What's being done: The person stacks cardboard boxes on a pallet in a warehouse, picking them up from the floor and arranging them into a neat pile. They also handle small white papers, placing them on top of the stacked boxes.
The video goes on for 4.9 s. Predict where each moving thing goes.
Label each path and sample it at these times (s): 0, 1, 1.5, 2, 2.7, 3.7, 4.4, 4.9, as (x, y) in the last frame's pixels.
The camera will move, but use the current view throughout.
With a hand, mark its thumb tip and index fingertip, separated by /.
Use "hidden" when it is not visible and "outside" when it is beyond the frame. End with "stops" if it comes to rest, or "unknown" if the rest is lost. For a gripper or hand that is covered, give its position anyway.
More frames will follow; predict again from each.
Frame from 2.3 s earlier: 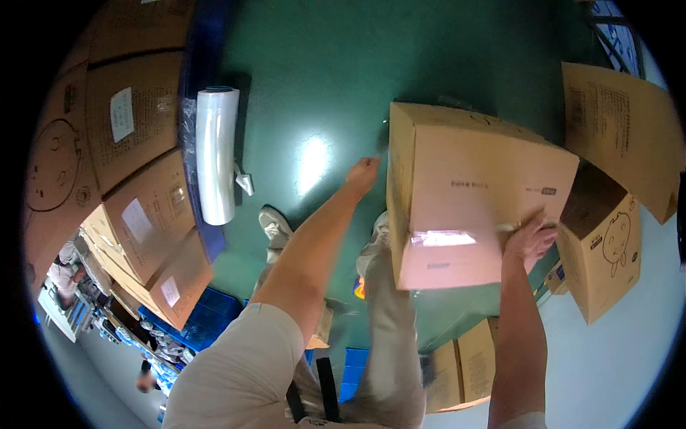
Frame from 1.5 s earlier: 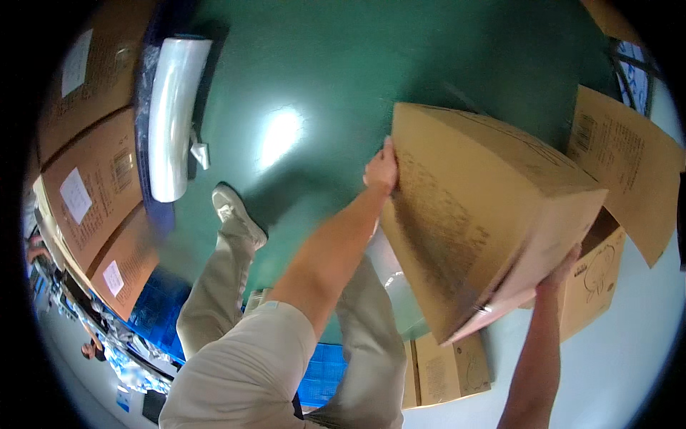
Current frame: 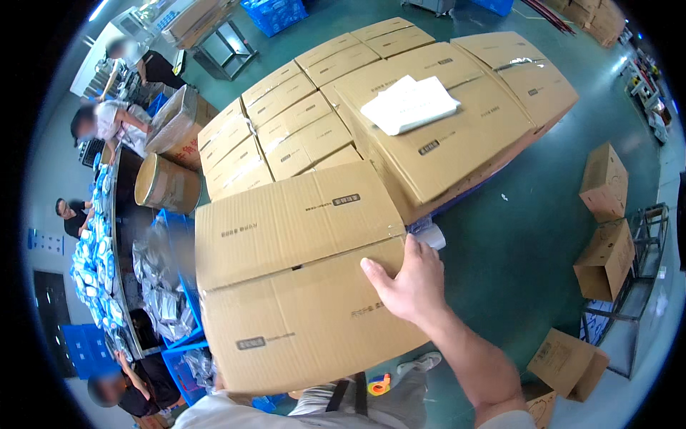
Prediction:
taped cardboard box with rabbit print: (305, 279) (306, 185) (332, 208) (348, 212) (319, 196) (322, 216) stops
folded stack of white labels: (411, 104) (411, 104) (411, 104) (411, 104) (411, 104) (415, 115) (505, 277) (466, 392)
left hand: (252, 276)/(269, 275) (251, 225)/(266, 225) (318, 263)/(305, 220) (327, 261)/(324, 218) (311, 256)/(316, 212) (407, 122)/(395, 114) (499, 286)/(483, 267) (456, 393)/(471, 356)
right hand: (375, 267)/(408, 247) (353, 195)/(357, 180) (409, 353)/(412, 342) (411, 272)/(397, 279) (410, 222)/(397, 217) (456, 371)/(456, 372) (501, 249)/(484, 242) (471, 350)/(465, 330)

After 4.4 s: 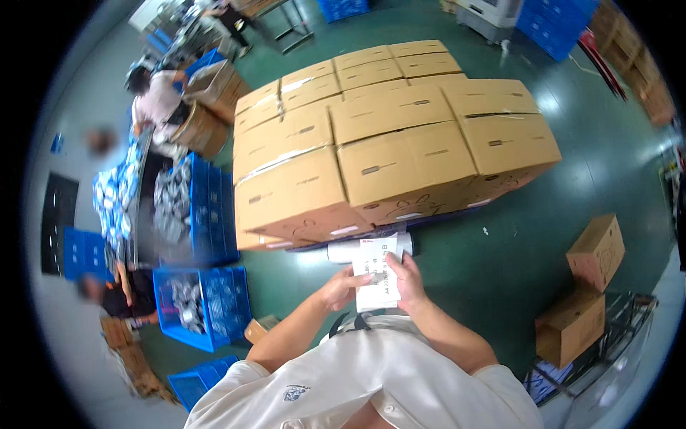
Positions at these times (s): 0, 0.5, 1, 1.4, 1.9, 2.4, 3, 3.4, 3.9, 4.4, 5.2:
folded stack of white labels: (376, 273) (330, 344) (305, 364) (307, 352) (319, 363) (310, 347) (329, 318) (337, 303) (334, 284) (292, 335) (281, 348)
white printed label: hidden hidden (336, 343) (310, 365) (336, 370) (383, 341) (516, 199) (492, 186) stops
white printed label: hidden hidden hidden hidden hidden hidden hidden hidden hidden (289, 312) (279, 340)
left hand: (372, 279)/(379, 265) (325, 343)/(349, 325) (301, 355)/(325, 341) (317, 347)/(315, 330) (328, 360)/(335, 351) (311, 341)/(322, 331) (321, 315)/(326, 304) (330, 303)/(332, 293) (343, 278)/(349, 278) (296, 336)/(311, 324) (291, 356)/(300, 337)
right hand: (388, 255)/(383, 247) (345, 317)/(348, 302) (352, 329)/(353, 328) (327, 374)/(320, 364) (338, 373)/(345, 367) (398, 339)/(402, 320) (501, 203)/(510, 196) (499, 185)/(501, 183) (361, 301)/(357, 284) (337, 272)/(337, 256) (302, 340)/(303, 329)

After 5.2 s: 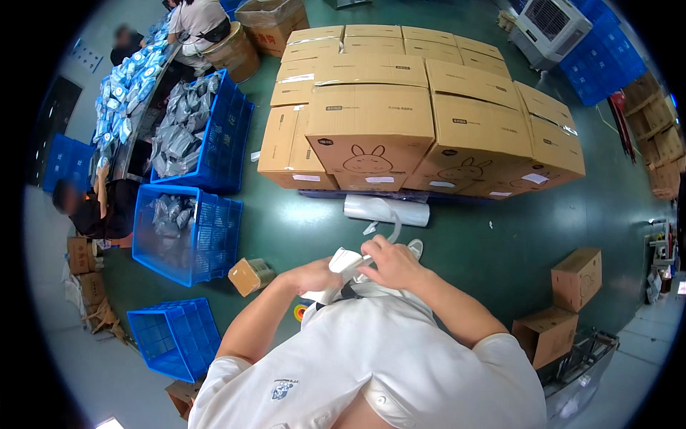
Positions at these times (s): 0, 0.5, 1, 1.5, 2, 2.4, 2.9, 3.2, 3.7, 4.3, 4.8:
folded stack of white labels: (334, 275) (345, 270) (305, 267) (297, 283) (323, 269) (300, 259) (308, 261) (315, 268) (317, 262) (240, 304) (258, 330)
white printed label: (375, 251) (369, 243) (413, 253) (479, 169) (473, 166) stops
white printed label: hidden hidden hidden hidden hidden (344, 248) (327, 274) (331, 277) (331, 272) (420, 221) (383, 158)
left hand: (345, 286)/(348, 269) (352, 280)/(347, 259) (313, 270)/(314, 267) (304, 283)/(303, 278) (334, 271)/(335, 264) (302, 252)/(311, 250) (314, 263)/(313, 251) (321, 272)/(326, 266) (326, 264)/(327, 249) (244, 301)/(245, 298) (260, 326)/(260, 321)
right hand: (364, 267)/(368, 255) (374, 268)/(374, 260) (438, 250)/(429, 239) (461, 161)/(473, 162) (347, 258)/(335, 227) (371, 244)/(365, 221) (333, 273)/(341, 266) (338, 274)/(342, 268) (339, 272)/(338, 267) (426, 233)/(426, 230) (345, 156)/(367, 152)

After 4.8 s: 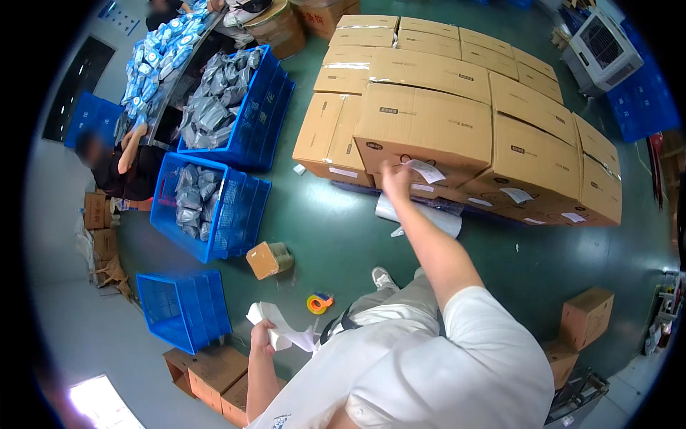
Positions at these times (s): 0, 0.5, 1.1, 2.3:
folded stack of white labels: (269, 326) (282, 292) (503, 93) (508, 125)
left hand: (272, 324)/(272, 317) (287, 292)/(289, 285) (492, 107)/(510, 69) (437, 283)/(443, 281)
right hand: (386, 163)/(409, 160) (416, 190)/(422, 181) (438, 276)/(438, 276) (417, 354)/(413, 351)

